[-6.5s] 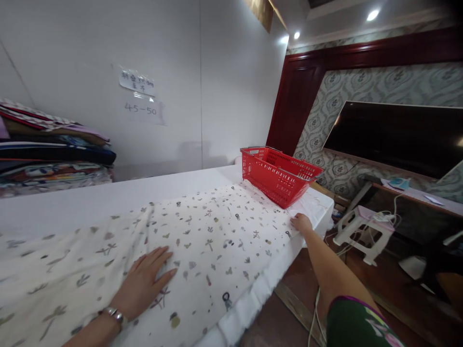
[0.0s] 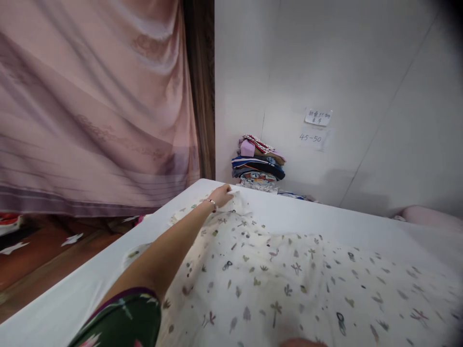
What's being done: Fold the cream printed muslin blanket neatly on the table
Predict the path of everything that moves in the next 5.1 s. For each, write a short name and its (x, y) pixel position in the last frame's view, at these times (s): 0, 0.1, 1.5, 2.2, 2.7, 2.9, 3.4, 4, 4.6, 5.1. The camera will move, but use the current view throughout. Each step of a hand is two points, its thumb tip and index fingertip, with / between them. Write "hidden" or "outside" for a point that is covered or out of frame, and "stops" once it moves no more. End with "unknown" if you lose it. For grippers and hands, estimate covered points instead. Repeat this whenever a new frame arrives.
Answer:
cream printed muslin blanket: (282, 281) (280, 280) outside outside (279, 332) (276, 329) (247, 301) (253, 277) (254, 270) (253, 262)
left hand: (233, 196)/(231, 193) (237, 209)/(238, 203) (252, 287)/(259, 280) (238, 257)/(236, 253) (210, 198)/(208, 196) (207, 194)/(206, 192) (191, 161)/(191, 160) (199, 146)/(199, 146) (197, 144)/(197, 143) (209, 156)/(204, 158)

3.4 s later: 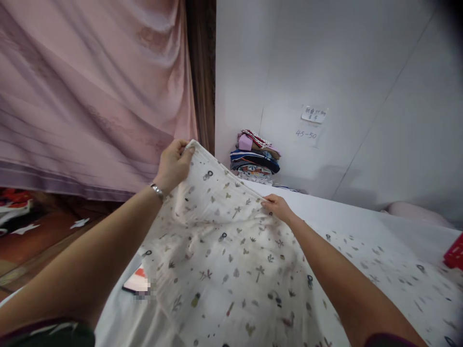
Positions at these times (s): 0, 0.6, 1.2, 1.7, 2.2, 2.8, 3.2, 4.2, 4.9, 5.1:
cream printed muslin blanket: (235, 260) (242, 246) (243, 243) (243, 237) (241, 234) (248, 233) (241, 240) (245, 242) (300, 280) (297, 282)
left hand: (193, 150)/(193, 149) (199, 138)/(199, 138) (198, 136)/(198, 136) (207, 147)/(204, 149) (199, 145)/(198, 147) (150, 86)/(152, 85) (204, 147)/(204, 147) (221, 221)/(223, 214) (233, 290)/(241, 266) (229, 295)/(238, 270)
right hand: (263, 204)/(261, 204) (268, 200)/(278, 209) (275, 188)/(274, 189) (275, 187)/(278, 193) (272, 193)/(276, 197) (295, 189)/(296, 196) (274, 187)/(277, 192) (255, 231)/(253, 224) (423, 346)/(419, 327) outside/(427, 340)

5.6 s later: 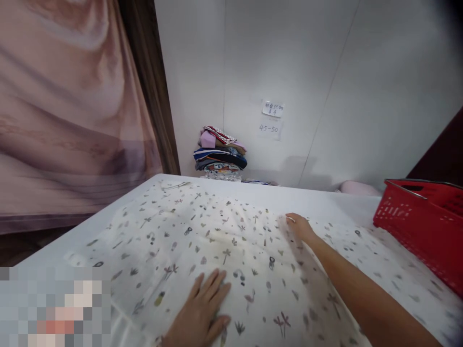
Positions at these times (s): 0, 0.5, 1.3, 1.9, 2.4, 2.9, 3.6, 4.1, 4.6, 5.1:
cream printed muslin blanket: (253, 260) (242, 256) (239, 251) (236, 251) (234, 253) (235, 252) (235, 252) (227, 250) (227, 248) (232, 252)
left hand: (224, 318)/(233, 286) (224, 322)/(232, 288) (224, 322)/(233, 287) (224, 313)/(233, 289) (225, 312)/(231, 287) (225, 305)/(228, 292) stops
right hand: (288, 218)/(284, 216) (272, 213)/(272, 213) (271, 211)/(270, 214) (270, 208)/(271, 211) (265, 205)/(266, 206) (262, 205)/(265, 207) (264, 204)/(265, 205) (256, 204)/(256, 206) (255, 202)/(255, 203) (251, 210)/(249, 211)

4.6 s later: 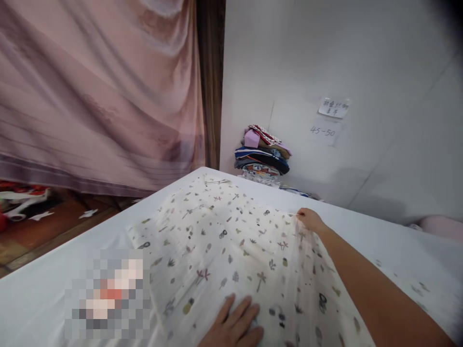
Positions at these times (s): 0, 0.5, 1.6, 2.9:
cream printed muslin blanket: (257, 260) (264, 268) (262, 267) (257, 261)
left hand: outside/(262, 330) outside/(260, 328) (256, 345)/(259, 328) outside
right hand: (298, 216)/(297, 218) (292, 225)/(290, 226) (297, 222)/(294, 221) (291, 229)/(289, 225)

